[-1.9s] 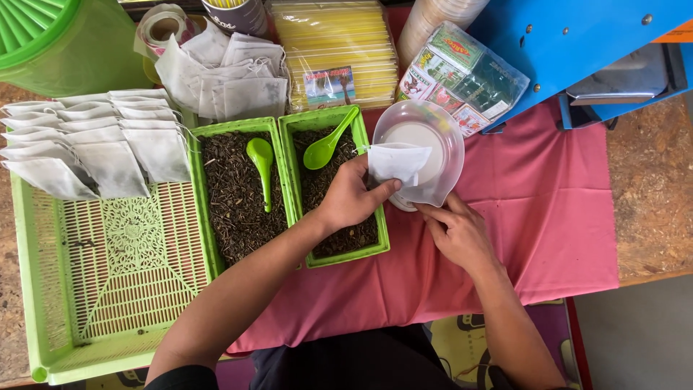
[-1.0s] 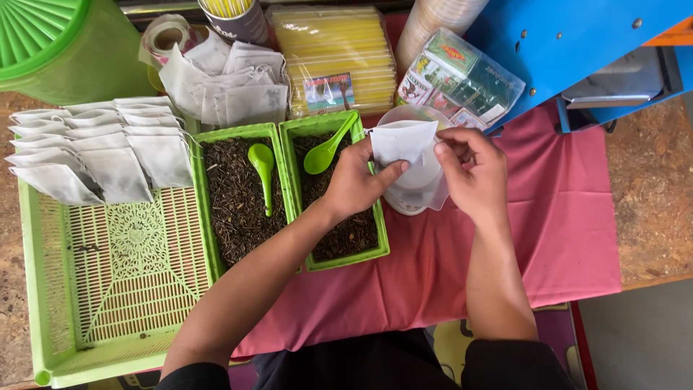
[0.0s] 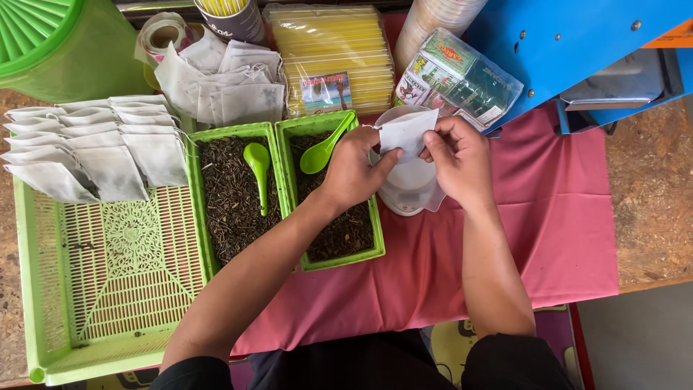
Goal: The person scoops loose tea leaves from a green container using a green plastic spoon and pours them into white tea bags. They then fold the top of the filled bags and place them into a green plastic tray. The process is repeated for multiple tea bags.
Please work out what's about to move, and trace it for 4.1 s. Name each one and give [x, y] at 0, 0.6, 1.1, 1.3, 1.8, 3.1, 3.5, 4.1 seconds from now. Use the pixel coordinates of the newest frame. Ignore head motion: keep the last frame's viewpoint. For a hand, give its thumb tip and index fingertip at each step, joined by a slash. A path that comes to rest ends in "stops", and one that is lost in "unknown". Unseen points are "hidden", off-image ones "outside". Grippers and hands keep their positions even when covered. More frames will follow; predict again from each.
white filled tea bag: [407, 133] [410, 129] [391, 119] stops
left hand: [397, 151]/[386, 150] [397, 141]/[384, 142] [374, 142]/[368, 145] [346, 158]/[341, 155] [319, 174]/[320, 129] [291, 174]/[296, 111] [344, 170]/[349, 124] [383, 126]/[378, 118]
right hand: [428, 133]/[428, 136] [431, 124]/[431, 127] [413, 136]/[416, 144] [332, 187]/[328, 150] [316, 166]/[301, 112] [302, 217]/[292, 150] [318, 190]/[312, 136] [388, 155]/[404, 121]

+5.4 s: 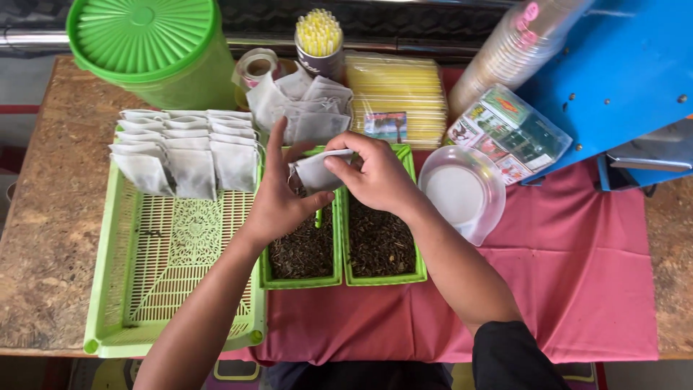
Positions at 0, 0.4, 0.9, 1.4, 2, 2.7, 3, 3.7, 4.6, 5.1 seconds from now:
white filled tea bag: [321, 171] [235, 167] [188, 192] [183, 191] [165, 195] [200, 186] [211, 176] [232, 174] stops
left hand: [334, 198]/[279, 130] [267, 195]/[260, 174] [219, 196]/[205, 197] [211, 198]/[200, 210] [196, 209]/[186, 215] [216, 201]/[200, 190] [222, 208]/[199, 189] [252, 209]/[248, 201] [249, 204]/[248, 198] [245, 201]/[249, 193]
right hand: [328, 159]/[322, 151] [244, 163]/[243, 154] [215, 162]/[207, 150] [204, 154]/[200, 150] [169, 195]/[169, 179] [208, 181]/[207, 178] [223, 174]/[227, 174] [248, 168]/[251, 165] [241, 167]/[241, 157] [238, 164]/[240, 158]

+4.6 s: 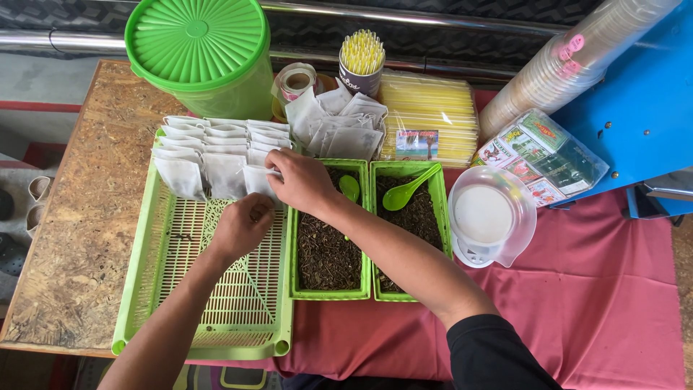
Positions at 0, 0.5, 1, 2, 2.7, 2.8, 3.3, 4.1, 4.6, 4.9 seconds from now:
white empty tea bag: [353, 144] [353, 144] [353, 144] [353, 144] [351, 137] [351, 140] [354, 134] [365, 186] [384, 192] [388, 190]
left hand: [275, 213]/[273, 208] [270, 210]/[274, 202] [269, 203]/[265, 210] [277, 202]/[275, 200] [355, 166]/[356, 155] [352, 165]/[354, 156] [348, 159]/[352, 151] [365, 188]/[360, 186] [380, 195]/[371, 184] [373, 184]/[372, 185]
right hand: [269, 177]/[270, 168] [267, 174]/[269, 168] [267, 180]/[262, 164] [276, 179]/[274, 181] [378, 147]/[375, 145] [378, 145]/[374, 145] [384, 136]/[375, 133] [395, 181]/[386, 158] [401, 184]/[398, 163] [408, 177]/[403, 161]

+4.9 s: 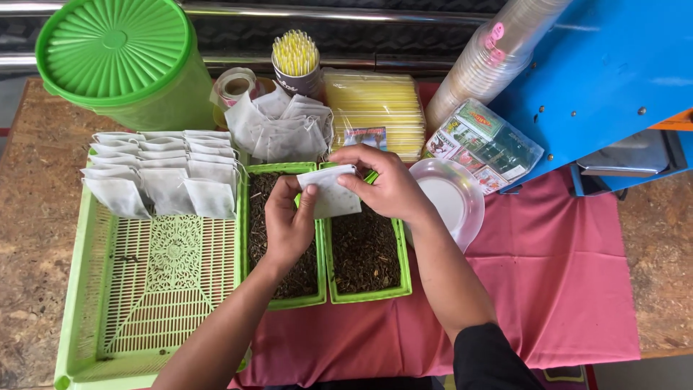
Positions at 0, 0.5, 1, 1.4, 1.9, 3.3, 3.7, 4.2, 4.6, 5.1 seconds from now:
white empty tea bag: [330, 192] [326, 197] [326, 192] [325, 190] [324, 191] [323, 216] [327, 209] [329, 212] [326, 202] [330, 201]
left hand: [310, 188]/[309, 189] [311, 189]/[315, 189] [308, 188]/[310, 189] [305, 188]/[308, 188] [303, 190]/[308, 190] [319, 216]/[315, 173] [325, 211]/[320, 178] [327, 214]/[323, 183] [315, 198]/[308, 177] [310, 196]/[312, 187]
right hand: [339, 178]/[330, 162] [332, 188]/[325, 179] [331, 185]/[331, 183] [330, 189]/[329, 187] [331, 195]/[330, 190] [329, 202]/[324, 193] [337, 195]/[328, 183] [337, 200]/[333, 196] [332, 198]/[339, 201] [341, 212]/[326, 189]

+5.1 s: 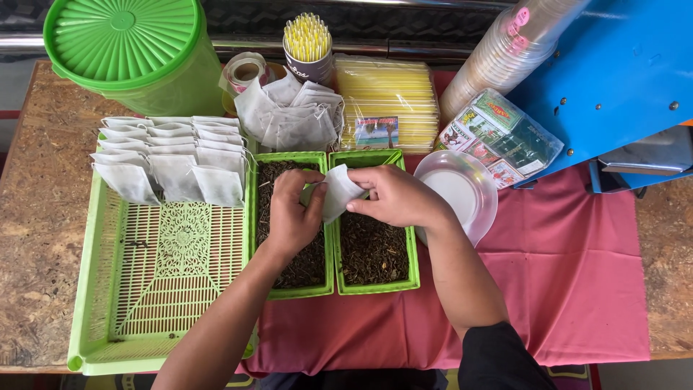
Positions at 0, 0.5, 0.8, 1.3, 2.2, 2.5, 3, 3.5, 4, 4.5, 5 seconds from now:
white empty tea bag: [340, 193] [328, 193] [329, 198] [329, 207] [343, 196] [347, 193] [347, 188] [327, 198] [328, 204] stops
green plastic spoon: [388, 163] [388, 163] [388, 163] [388, 163] [388, 163] [388, 163] [388, 163] [388, 163] [388, 163] [388, 163] [369, 188]
left hand: [320, 187]/[323, 179] [335, 206]/[314, 176] [338, 210]/[324, 179] [338, 214]/[337, 198] [344, 211]/[333, 172] [349, 216]/[337, 173] [343, 204]/[326, 211] [338, 209]/[314, 164] [331, 218]/[333, 191] [328, 211]/[328, 193] [350, 209]/[337, 198]
right hand: [351, 205]/[337, 181] [344, 216]/[324, 184] [344, 226]/[324, 204] [341, 233]/[335, 223] [351, 210]/[350, 200] [348, 210]/[358, 206] [349, 209]/[362, 204] [332, 213]/[327, 210] [331, 235]/[326, 216] [356, 199]/[343, 189] [384, 178]/[379, 176]

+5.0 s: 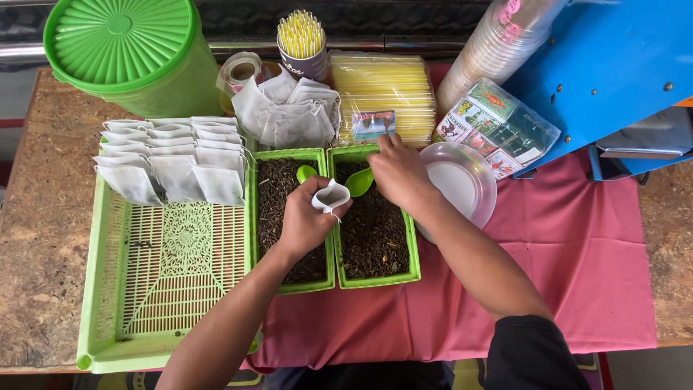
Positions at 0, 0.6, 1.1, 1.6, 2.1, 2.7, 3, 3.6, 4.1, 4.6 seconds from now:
green plastic spoon: [364, 179] [361, 184] [358, 184] [360, 196] [367, 196] [364, 198] [363, 192] [400, 197] [391, 182] [366, 170]
left hand: [349, 202]/[336, 192] [351, 216]/[344, 199] [340, 220]/[341, 200] [342, 213]/[339, 199] [344, 204]/[337, 196] [341, 205]/[337, 198] [339, 206]/[337, 198] [342, 212]/[337, 199] stops
right hand: [382, 172]/[377, 170] [386, 173]/[383, 169] [379, 169]/[374, 162] [375, 187]/[371, 184] [379, 184]/[380, 181] [372, 183]/[370, 179] [372, 180]/[368, 178] [393, 180]/[389, 181] [381, 168]/[377, 168] [363, 166]/[361, 166]

